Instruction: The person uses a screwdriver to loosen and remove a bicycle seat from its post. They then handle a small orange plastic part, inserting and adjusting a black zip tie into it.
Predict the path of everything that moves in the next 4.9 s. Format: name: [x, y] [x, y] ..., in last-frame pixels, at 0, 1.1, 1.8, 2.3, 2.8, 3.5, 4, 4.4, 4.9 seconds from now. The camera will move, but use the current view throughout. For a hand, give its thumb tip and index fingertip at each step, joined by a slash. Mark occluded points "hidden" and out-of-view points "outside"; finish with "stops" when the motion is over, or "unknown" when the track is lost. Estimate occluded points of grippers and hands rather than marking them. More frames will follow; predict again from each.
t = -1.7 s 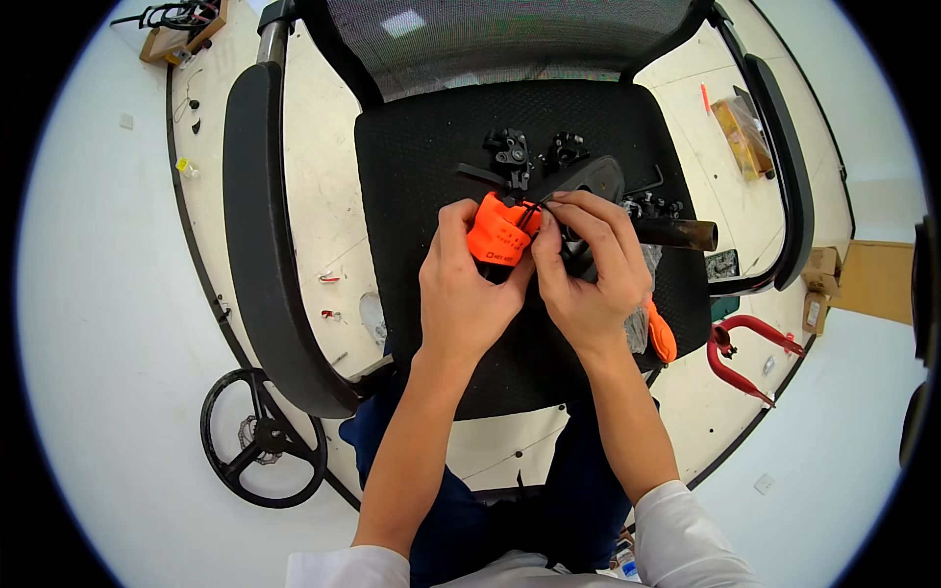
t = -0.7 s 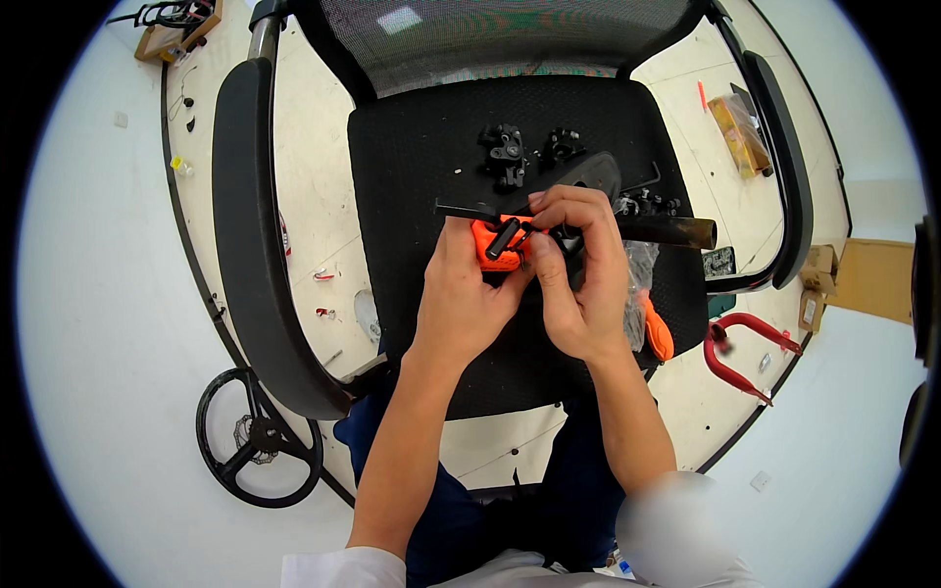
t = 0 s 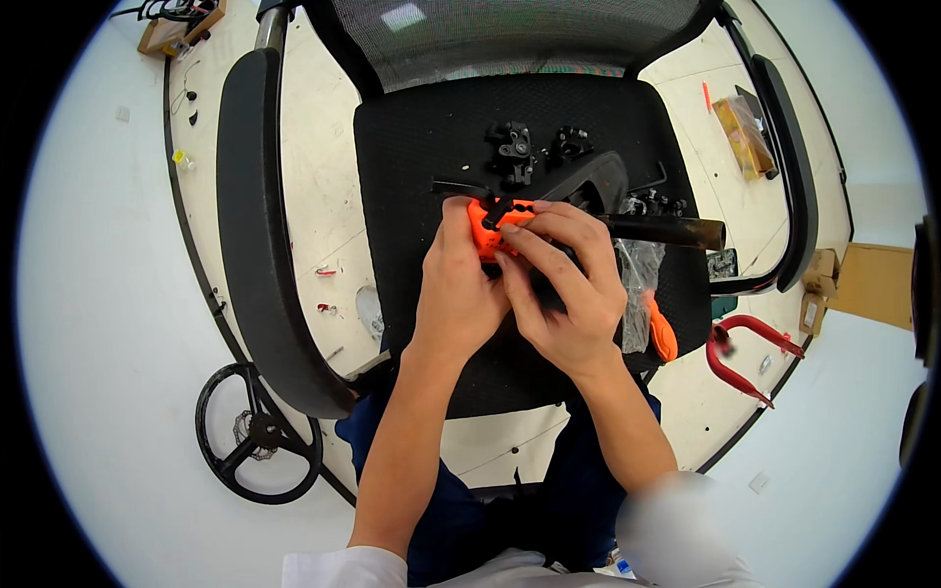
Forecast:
orange holder with hex key set: [497, 226] [516, 233] [507, 233] [659, 424] [592, 512] [727, 492] [729, 486] [703, 520] [681, 586]
left hand: [526, 249]/[480, 204] [530, 260]/[503, 217] [524, 266]/[483, 239] [641, 444]/[667, 389] [578, 523]/[607, 502] [701, 497]/[715, 487] [704, 491]/[720, 479] [682, 523]/[697, 518] [673, 587]/[688, 581]
right hand: [510, 259]/[518, 238] [546, 210]/[562, 196] [505, 259]/[509, 212] [670, 424]/[700, 368] [639, 551]/[660, 520] [554, 559]/[551, 560] [546, 555]/[547, 556] [582, 568]/[581, 573] outside/[734, 587]

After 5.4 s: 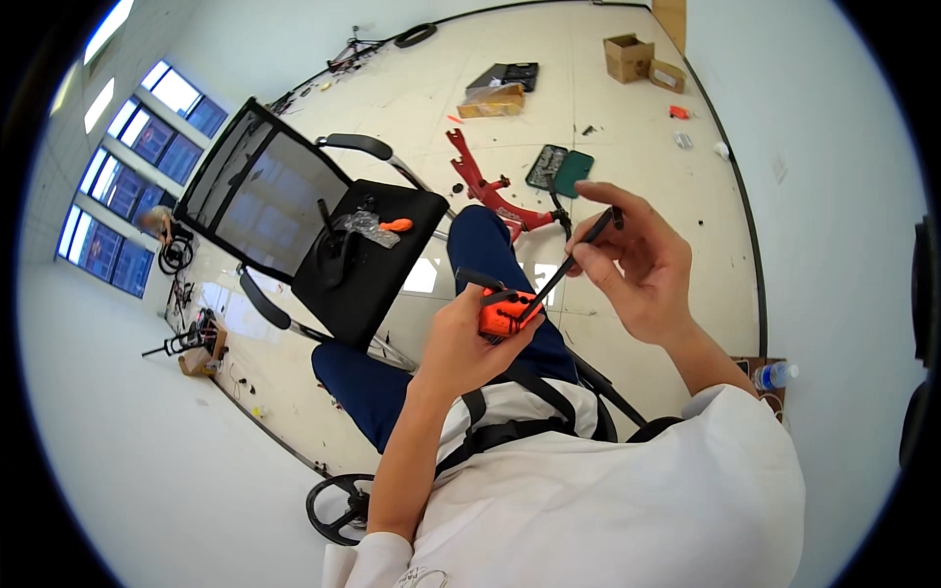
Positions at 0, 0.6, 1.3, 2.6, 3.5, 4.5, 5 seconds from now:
orange holder with hex key set: [506, 313] [483, 320] [470, 323] [586, 226] [557, 253] [377, 339] [397, 346]
thick long black hex key: [570, 262] [504, 270] [466, 309] hidden hidden hidden hidden
thin black hex key: hidden hidden hidden hidden [673, 316] [413, 324] [430, 323]
left hand: [535, 323]/[500, 297] [515, 325]/[472, 306] [502, 327]/[467, 308] [601, 238]/[585, 223] [575, 269]/[560, 246] [411, 332]/[368, 320] [434, 345]/[403, 327]
right hand: [585, 250]/[582, 187] [516, 278]/[477, 229] [516, 339]/[459, 288] [682, 482]/[682, 482] [668, 313]/[665, 306] [403, 335]/[399, 329] [418, 338]/[419, 336]

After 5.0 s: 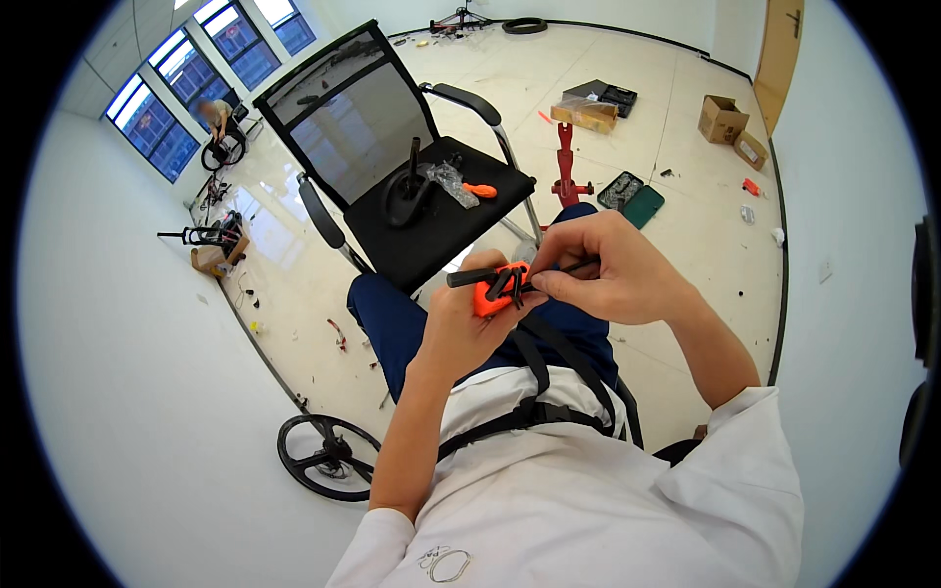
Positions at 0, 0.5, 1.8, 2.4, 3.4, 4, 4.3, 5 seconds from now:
orange holder with hex key set: [500, 290] [510, 290] [507, 319] [511, 316] [503, 308] [512, 313] stops
thin black hex key: [562, 273] [547, 270] [572, 269] [575, 270] [579, 261] [568, 276] [585, 264] [596, 271]
left hand: [539, 300]/[512, 273] [534, 300]/[506, 274] [548, 348]/[519, 292] [559, 335]/[519, 288] [549, 322]/[506, 285] [552, 329]/[518, 289] [553, 337]/[520, 295] [552, 323]/[521, 288]
right hand: [545, 284]/[545, 283] [551, 269]/[565, 250] [560, 287]/[544, 283] [559, 278]/[548, 281] [557, 266]/[557, 276] [548, 282]/[550, 287] [571, 268]/[567, 275] [536, 299]/[539, 288]

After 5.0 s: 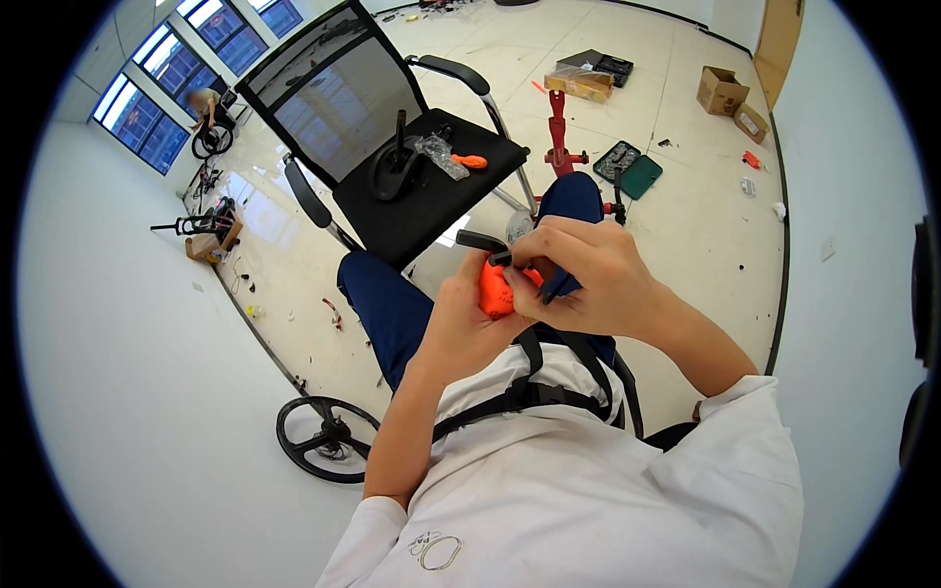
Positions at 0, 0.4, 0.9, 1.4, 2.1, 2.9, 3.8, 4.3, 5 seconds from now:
orange holder with hex key set: [501, 287] [483, 283] [478, 284] [479, 289] [492, 312] [505, 284] [487, 282] [471, 288] [483, 289]
thin black hex key: [587, 246] [593, 249] [564, 171] [536, 249] [566, 295] [511, 241] hidden hidden hidden
left hand: [541, 302]/[508, 263] [527, 299]/[491, 267] [528, 298]/[482, 262] [530, 296]/[480, 264] [542, 323]/[513, 289] [548, 307]/[511, 257] [522, 297]/[487, 246] [518, 308]/[464, 251] [526, 301]/[479, 255]
right hand: [522, 277]/[524, 265] [546, 268]/[535, 256] [564, 178]/[538, 182] [558, 229]/[534, 238] [577, 288]/[556, 286] [529, 230]/[520, 211] [549, 307]/[498, 288] [555, 295]/[518, 262] [526, 260]/[519, 242]

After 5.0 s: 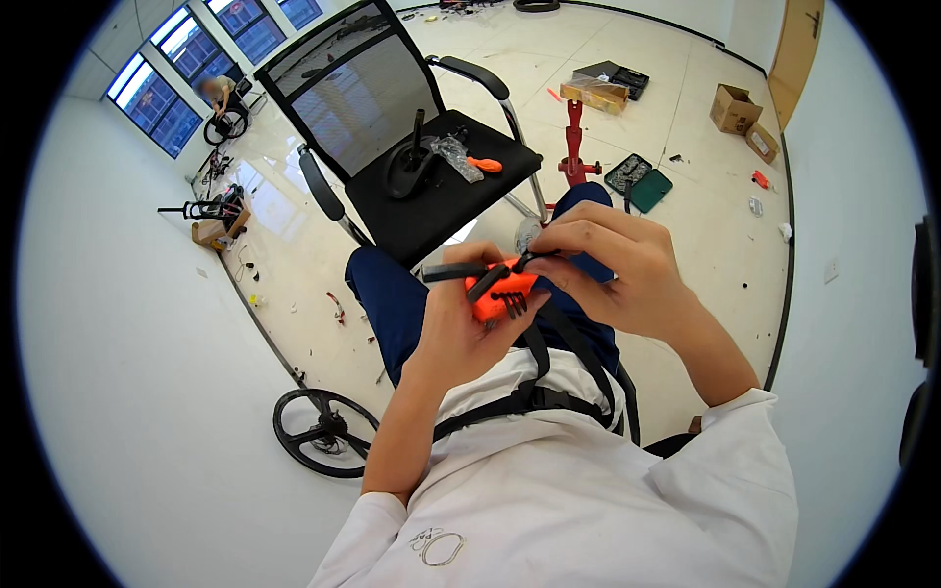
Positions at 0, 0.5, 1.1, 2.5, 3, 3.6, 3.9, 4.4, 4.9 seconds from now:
orange holder with hex key set: [501, 290] [505, 292] [507, 295] [452, 241] [472, 235] [411, 242] [395, 234] [395, 213] [401, 189]
medium black hex key: hidden hidden hidden hidden hidden hidden hidden [485, 117] [399, 135]
left hand: [540, 304]/[498, 256] [532, 313]/[514, 261] [539, 312]/[521, 259] [451, 258]/[465, 221] [477, 240]/[499, 234] [422, 236]/[423, 239] [408, 232]/[405, 234] [407, 213]/[399, 209] [412, 186]/[402, 185]
right hand: [546, 264]/[542, 245] [524, 294]/[501, 249] [518, 311]/[486, 255] [487, 309]/[475, 319] [489, 264]/[500, 289] [502, 193]/[502, 199] [478, 166]/[483, 163] [495, 120]/[498, 126] [393, 148]/[392, 148]

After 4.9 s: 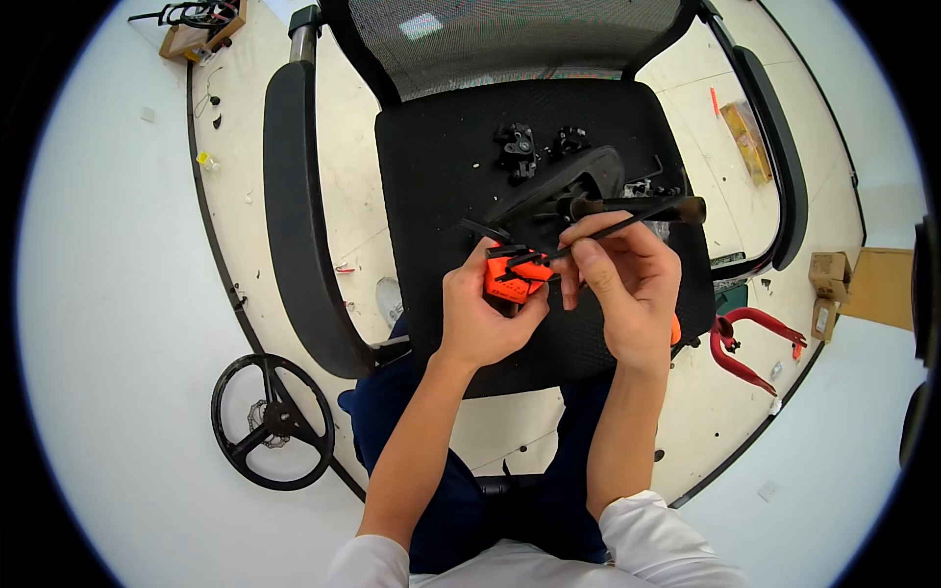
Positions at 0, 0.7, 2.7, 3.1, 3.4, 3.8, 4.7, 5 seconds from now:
orange holder with hex key set: [515, 273] [524, 248] [550, 287] [553, 298] [554, 297] [552, 285] [541, 267] [553, 286]
medium black hex key: [617, 226] [600, 236] [613, 240] [620, 253] [610, 257] [607, 246] [604, 259] [659, 266]
left hand: [541, 290]/[521, 266] [534, 264]/[535, 241] [553, 277]/[556, 272] [553, 296]/[563, 284] [554, 292]/[564, 281] [554, 272]/[560, 268] [540, 262]/[541, 254] [550, 281]/[550, 277]
right hand: [580, 248]/[575, 238] [589, 242]/[582, 234] [628, 239]/[620, 226] [642, 249]/[648, 218] [632, 255]/[636, 224] [636, 234]/[639, 209] [593, 270]/[599, 248] [744, 242]/[709, 237]

